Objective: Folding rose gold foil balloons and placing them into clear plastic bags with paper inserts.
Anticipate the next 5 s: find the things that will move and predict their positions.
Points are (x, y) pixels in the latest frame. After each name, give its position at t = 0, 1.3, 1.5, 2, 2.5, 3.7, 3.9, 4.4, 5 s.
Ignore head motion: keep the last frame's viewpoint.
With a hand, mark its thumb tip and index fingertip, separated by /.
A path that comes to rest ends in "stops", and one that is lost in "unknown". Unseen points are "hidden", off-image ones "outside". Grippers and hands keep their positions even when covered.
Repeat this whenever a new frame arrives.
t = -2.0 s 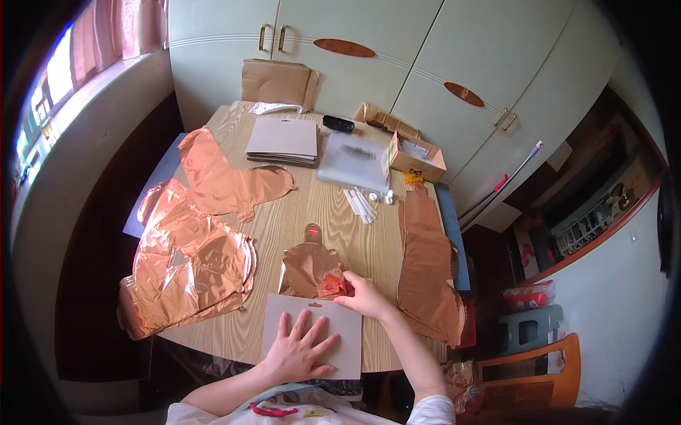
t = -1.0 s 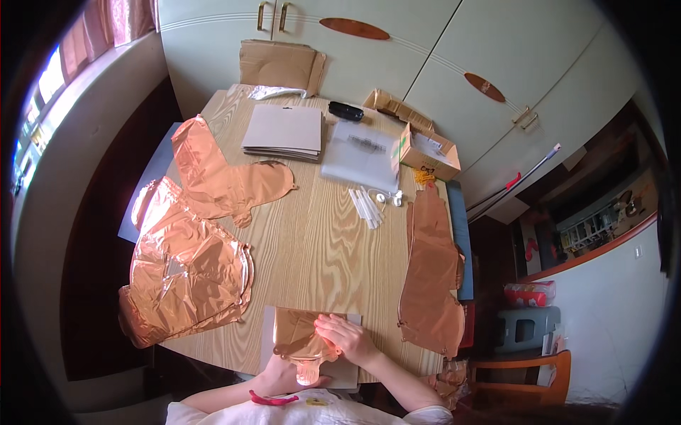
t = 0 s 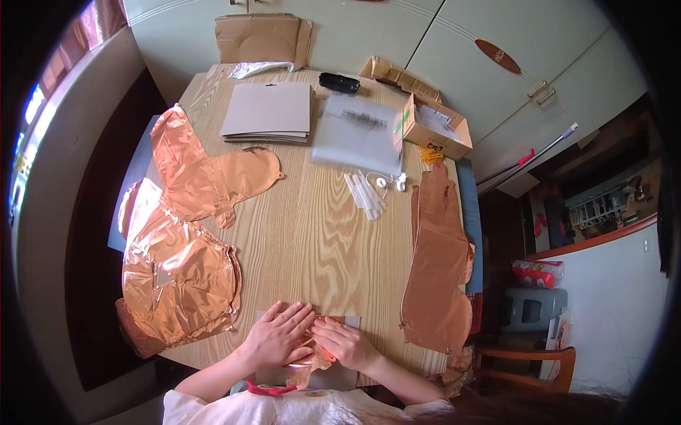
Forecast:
left hand: (312, 349)/(311, 313) (286, 346)/(272, 305) (304, 343)/(292, 306) (320, 355)/(301, 316) (319, 357)/(299, 318) (322, 356)/(296, 313) (304, 347)/(298, 312) (309, 336)/(320, 306) (307, 329)/(323, 309)
right hand: (323, 345)/(316, 335) (318, 345)/(337, 305) (318, 341)/(336, 302) (321, 341)/(336, 305) (312, 343)/(311, 314) (312, 348)/(319, 310) (310, 356)/(320, 309) (307, 356)/(319, 315) (312, 352)/(313, 342)

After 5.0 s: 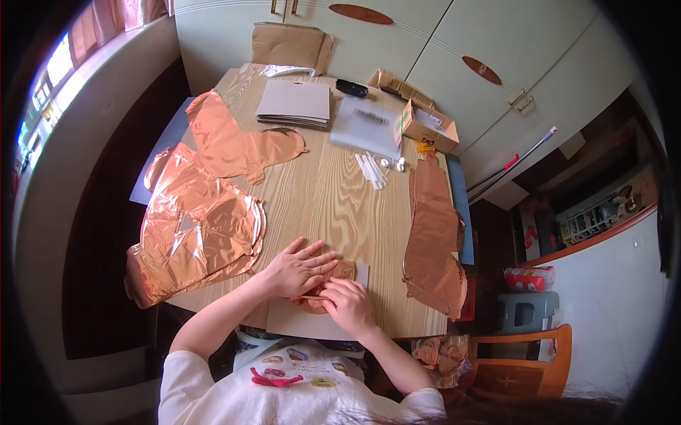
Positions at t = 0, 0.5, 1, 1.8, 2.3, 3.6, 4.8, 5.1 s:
grey cardboard insert: (310, 319) (310, 319) (310, 319) (310, 319) (310, 319) (316, 312) (335, 313) (367, 340)
left hand: (320, 278)/(335, 261) (321, 278)/(334, 261) (321, 283)/(336, 261) (320, 298)/(327, 261) (315, 301)/(309, 254) (326, 285)/(334, 258) unknown
right hand: (323, 301)/(325, 291) (318, 306)/(321, 298) (320, 314)/(322, 302) (328, 281)/(337, 254) (322, 293)/(340, 261) (318, 339)/(317, 328) (330, 339)/(329, 331) (414, 352)/(412, 350)

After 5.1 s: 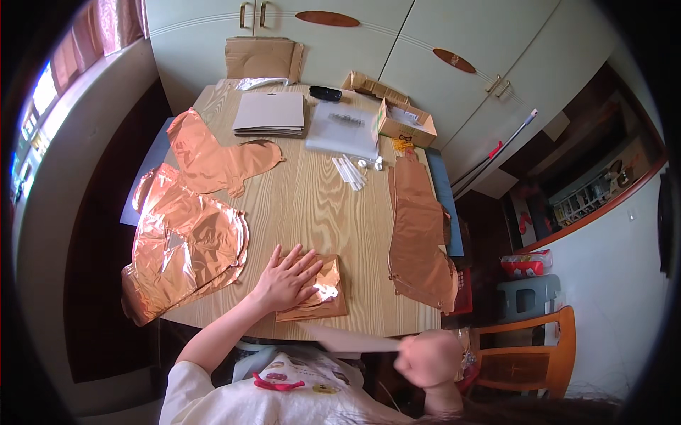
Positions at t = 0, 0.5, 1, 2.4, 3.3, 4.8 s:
folded rose gold foil balloon: (316, 289) (315, 288) (312, 287) (304, 299) (253, 288) (301, 282)
grey cardboard insert: (349, 339) (380, 249) (380, 252) (380, 252) (351, 309) (307, 281)
left hand: (316, 289)/(319, 261) (315, 286)/(322, 263) (319, 290)/(321, 264) (308, 329)/(294, 282) (228, 321)/(234, 316) (283, 286)/(293, 284)
right hand: (402, 349)/(400, 347) (375, 290)/(374, 282) (336, 320)/(333, 311) (309, 309)/(320, 263) (363, 337)/(355, 324) (322, 276)/(322, 249)

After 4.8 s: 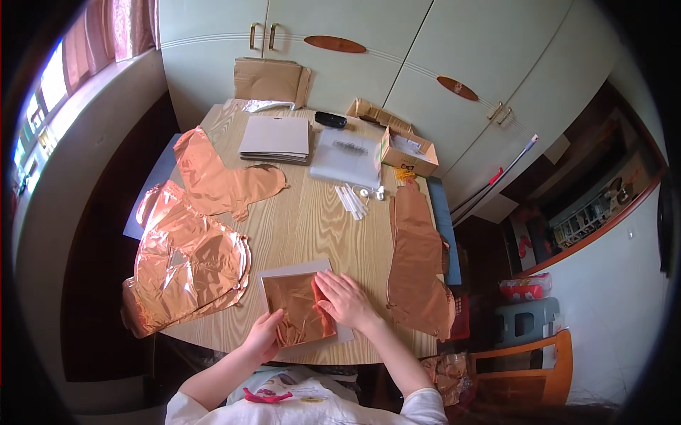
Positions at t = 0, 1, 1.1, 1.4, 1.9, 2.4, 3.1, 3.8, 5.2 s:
folded rose gold foil balloon: (299, 308) (302, 305) (303, 307) (302, 307) (288, 321) (273, 340) (239, 297) (258, 315) (280, 321)
grey cardboard insert: (305, 308) (302, 307) (302, 307) (301, 307) (292, 319) (276, 339) (245, 284) (261, 313) (284, 320)
clear plastic bag with printed warning: hidden hidden hidden hidden hidden hidden (344, 160) (331, 246) (330, 285)
left hand: (281, 311)/(291, 310) (302, 340)/(291, 286) (301, 343)/(290, 287) (299, 346)/(287, 286) (273, 360)/(253, 335) (263, 362)/(268, 359) (245, 327)/(250, 327) (249, 342)/(255, 335) (275, 344)/(281, 344)
right hand: (320, 302)/(320, 277) (318, 330)/(316, 275) (320, 333)/(316, 275) (325, 337)/(317, 275) (319, 346)/(305, 285) (306, 348)/(278, 294) (343, 164)/(346, 159) (318, 264)/(326, 246) (309, 297)/(313, 293)

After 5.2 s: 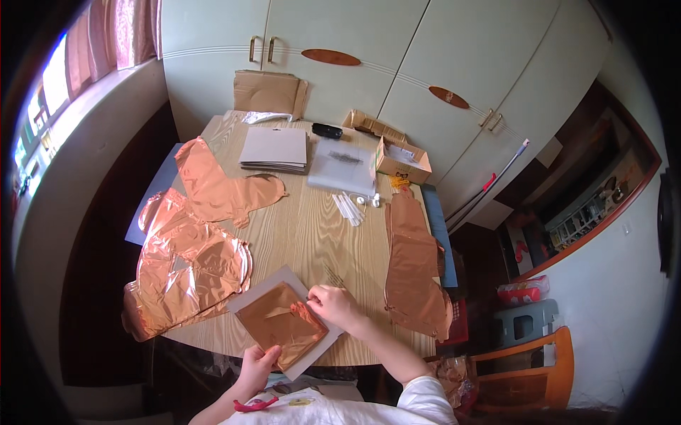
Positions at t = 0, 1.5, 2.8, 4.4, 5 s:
folded rose gold foil balloon: (281, 324) (266, 348) (285, 333) (297, 326) (300, 322)
grey cardboard insert: (285, 322) (269, 342) (288, 328) (299, 321) (300, 318)
clear plastic bag with printed warning: (330, 289) (301, 309) (290, 325) (299, 321) (300, 319)
left hand: (277, 347)/(282, 347) (261, 371)/(267, 368) (280, 368)/(284, 367) (274, 366)/(298, 368) (271, 350)/(275, 336)
right hand: (310, 301)/(313, 297) (286, 329)/(287, 328) (284, 354)/(284, 349) (292, 357)/(297, 347) (315, 354)/(313, 342)

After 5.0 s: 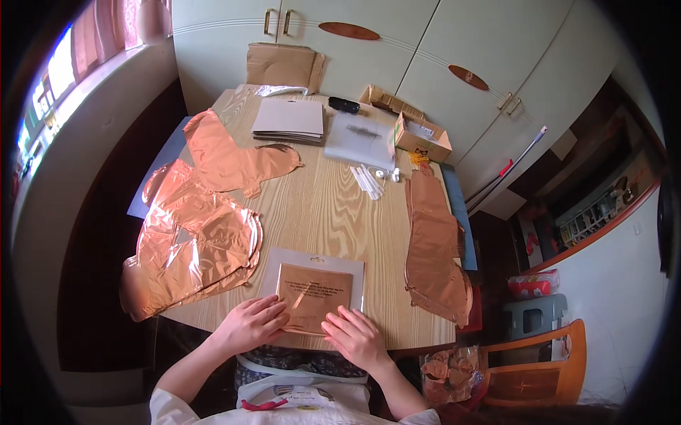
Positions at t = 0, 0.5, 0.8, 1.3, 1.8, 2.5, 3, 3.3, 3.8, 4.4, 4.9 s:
folded rose gold foil balloon: (314, 301) (313, 298) (313, 303) (310, 324) (307, 319) (317, 282) (320, 283) (321, 288) (315, 297) (310, 288) (311, 286)
grey cardboard insert: (314, 296) (312, 293) (312, 299) (310, 320) (307, 315) (321, 286) (323, 287) (325, 291) (316, 301) (310, 283) (309, 282)
clear plastic bag with printed warning: (314, 297) (312, 296) (312, 300) (310, 321) (307, 316) (322, 286) (324, 287) (326, 291) (316, 298) (310, 285) (310, 284)
small white ribbon roll: (394, 177) (394, 177) (394, 177) (394, 177) (394, 177) (394, 177) (397, 175) (404, 196) hidden hidden hidden
left hand: (281, 331)/(286, 316) (279, 326)/(287, 315) (275, 334)/(288, 323) (273, 356)/(285, 344) (274, 347)/(281, 338) (268, 286)/(271, 281) (268, 286)/(270, 282) (272, 290)/(270, 287) (274, 305)/(274, 300) (284, 322)/(284, 302) (323, 318)/(332, 286)
right hand: (328, 338)/(327, 323) (338, 332)/(330, 322) (340, 339)/(330, 327) (333, 359)/(327, 349) (337, 350)/(331, 342) (391, 208)/(391, 202) (397, 179)/(400, 178) (404, 208)/(406, 203) (340, 322)/(345, 320) (358, 265)/(359, 260) (379, 191)/(383, 188)

